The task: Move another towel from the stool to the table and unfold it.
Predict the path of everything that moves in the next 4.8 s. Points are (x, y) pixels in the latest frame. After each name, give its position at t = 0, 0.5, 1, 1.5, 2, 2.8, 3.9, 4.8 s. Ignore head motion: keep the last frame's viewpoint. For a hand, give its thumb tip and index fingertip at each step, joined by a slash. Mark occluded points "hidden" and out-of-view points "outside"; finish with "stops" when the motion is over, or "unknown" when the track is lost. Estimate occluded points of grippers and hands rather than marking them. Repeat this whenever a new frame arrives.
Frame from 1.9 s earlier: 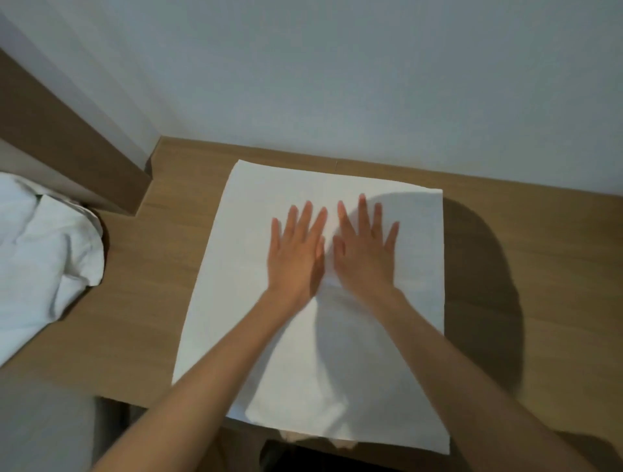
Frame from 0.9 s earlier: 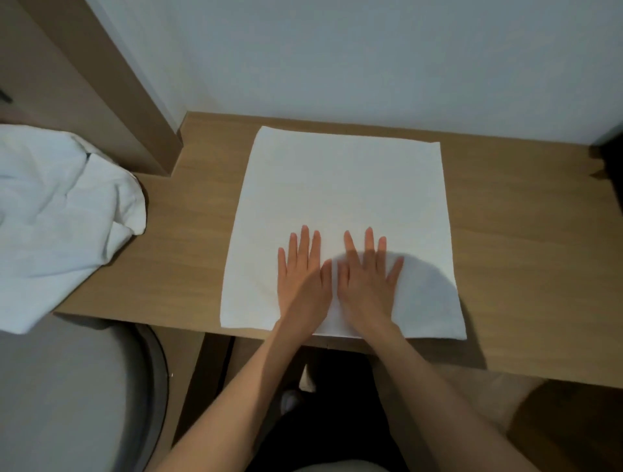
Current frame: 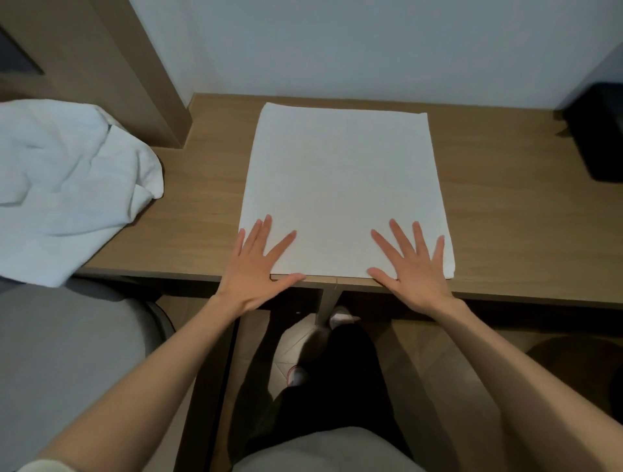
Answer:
white towel: (345, 190) (349, 209) (351, 201) (362, 167) (359, 164) (355, 172) stops
left hand: (301, 271)/(292, 228) (230, 288)/(275, 253) (232, 260)/(247, 243) (236, 132)/(246, 142) (269, 110)/(273, 124) (274, 121)/(272, 132) (264, 171)/(260, 172) (353, 159)/(353, 140)
right hand: (369, 268)/(377, 228) (437, 300)/(390, 261) (454, 275)/(445, 255) (497, 165)/(494, 160) (457, 129)/(452, 132) (435, 129)/(442, 134) (443, 177)/(451, 185) (360, 164)/(364, 139)

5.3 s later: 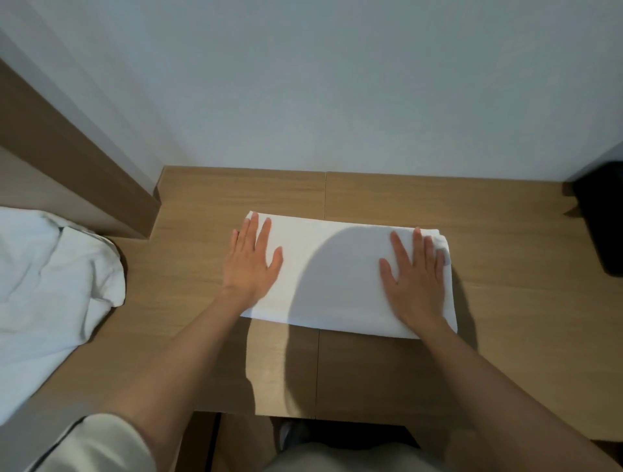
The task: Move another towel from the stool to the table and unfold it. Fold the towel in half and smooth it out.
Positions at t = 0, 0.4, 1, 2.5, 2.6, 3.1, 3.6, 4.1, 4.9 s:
white towel: (339, 275) (339, 279) (339, 284) (182, 394) (143, 434) outside outside hidden outside
left hand: (276, 245)/(263, 216) (331, 273)/(327, 245) (255, 261)/(248, 239) (58, 318)/(58, 302) (21, 354)/(20, 337) outside outside unknown
right hand: (387, 260)/(398, 232) (347, 277)/(357, 246) (419, 282)/(430, 253) (353, 277)/(362, 233) (324, 285)/(329, 241) (186, 376)/(166, 331) outside outside outside

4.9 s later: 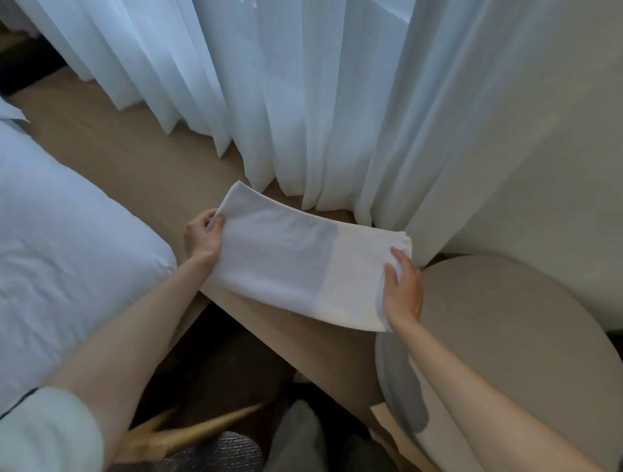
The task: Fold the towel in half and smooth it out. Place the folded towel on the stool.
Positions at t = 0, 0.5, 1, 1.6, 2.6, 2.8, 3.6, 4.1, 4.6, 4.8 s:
white towel: (310, 266) (290, 242) (290, 245) (292, 246) (290, 247) (289, 248) (299, 250) stops
left hand: (222, 214)/(220, 211) (232, 202)/(233, 202) (239, 208)/(240, 209) (240, 211)/(239, 215) (273, 229)/(268, 211) (273, 229)/(268, 210) (393, 268)/(398, 255) outside outside outside
right hand: (392, 265)/(392, 248) (346, 245)/(350, 236) (338, 255)/(343, 247) (342, 257)/(351, 248) (306, 250)/(318, 234) (306, 250)/(318, 234) (437, 300)/(439, 286) outside unknown

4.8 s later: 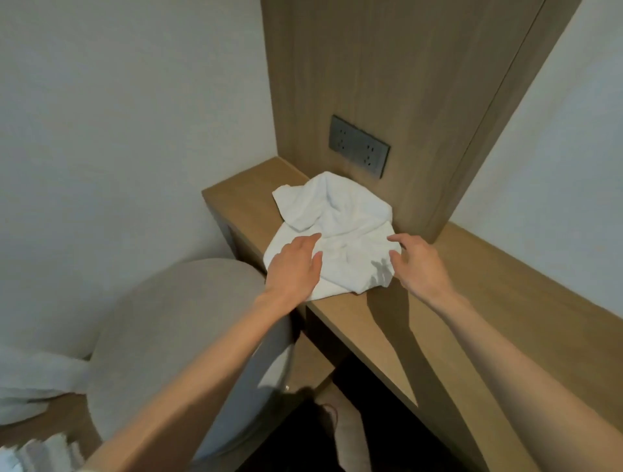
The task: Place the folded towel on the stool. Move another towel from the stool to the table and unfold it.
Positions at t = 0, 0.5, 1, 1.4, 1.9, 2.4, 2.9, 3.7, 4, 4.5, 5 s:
white towel: (343, 255) (333, 263) (340, 269) (394, 291) (520, 396) (520, 403) (576, 445) (596, 416) outside outside outside
left hand: (319, 248)/(318, 230) (329, 232)/(320, 212) (324, 227)/(317, 225) (352, 247)/(353, 257) (477, 340)/(456, 324) (474, 375)/(456, 341) (473, 395)/(466, 374) (551, 376)/(535, 346) (620, 332)/(602, 305) (595, 190)/(601, 194) (585, 195)/(579, 192)
right hand: (392, 248)/(388, 237) (365, 248)/(372, 241) (382, 229)/(385, 228) (457, 239)/(461, 242) outside (550, 425)/(546, 393) outside/(621, 419) outside outside outside outside

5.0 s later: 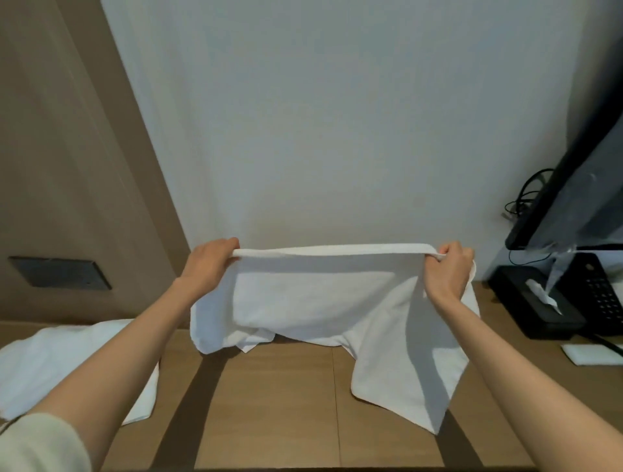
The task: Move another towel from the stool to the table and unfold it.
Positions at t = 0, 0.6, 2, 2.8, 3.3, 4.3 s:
white towel: (341, 300) (347, 249) (356, 382) (346, 376) (345, 380) (333, 383)
left hand: (234, 254)/(232, 252) (218, 219)/(235, 206) (285, 439)/(278, 420) (285, 372)/(282, 351) (223, 400)/(213, 380) (267, 316)/(260, 301)
right hand: (435, 254)/(436, 255) (464, 226)/(469, 224) (443, 427)/(439, 422) (347, 385)/(347, 362) (350, 393)/(350, 366) (323, 324)/(324, 308)

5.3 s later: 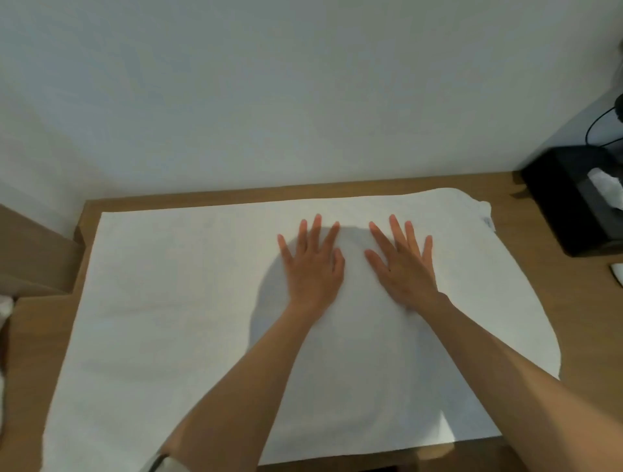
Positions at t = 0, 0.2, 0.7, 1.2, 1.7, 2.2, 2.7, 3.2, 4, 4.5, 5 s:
white towel: (297, 326) (305, 326) (327, 318) (341, 313) (341, 315) (346, 314) (337, 318) (352, 326) (352, 333) (365, 360) (266, 411)
left hand: (334, 250)/(332, 225) (334, 249)/(332, 222) (418, 230)/(410, 205) (432, 235)/(422, 209) (432, 239)/(417, 212) (435, 261)/(423, 231) (433, 291)/(419, 261) (463, 333)/(445, 298) (472, 393)/(452, 346) (430, 372)/(408, 334) (185, 441)/(154, 416)
right hand: (370, 250)/(374, 223) (416, 244)/(416, 220) (494, 222)/(497, 224) (506, 205)/(509, 204) (458, 223)/(461, 198) (457, 252)/(459, 224) (505, 304)/(500, 273) (506, 343)/(530, 305) (564, 371)/(591, 384) (557, 331)/(584, 317) (305, 274)/(328, 242)

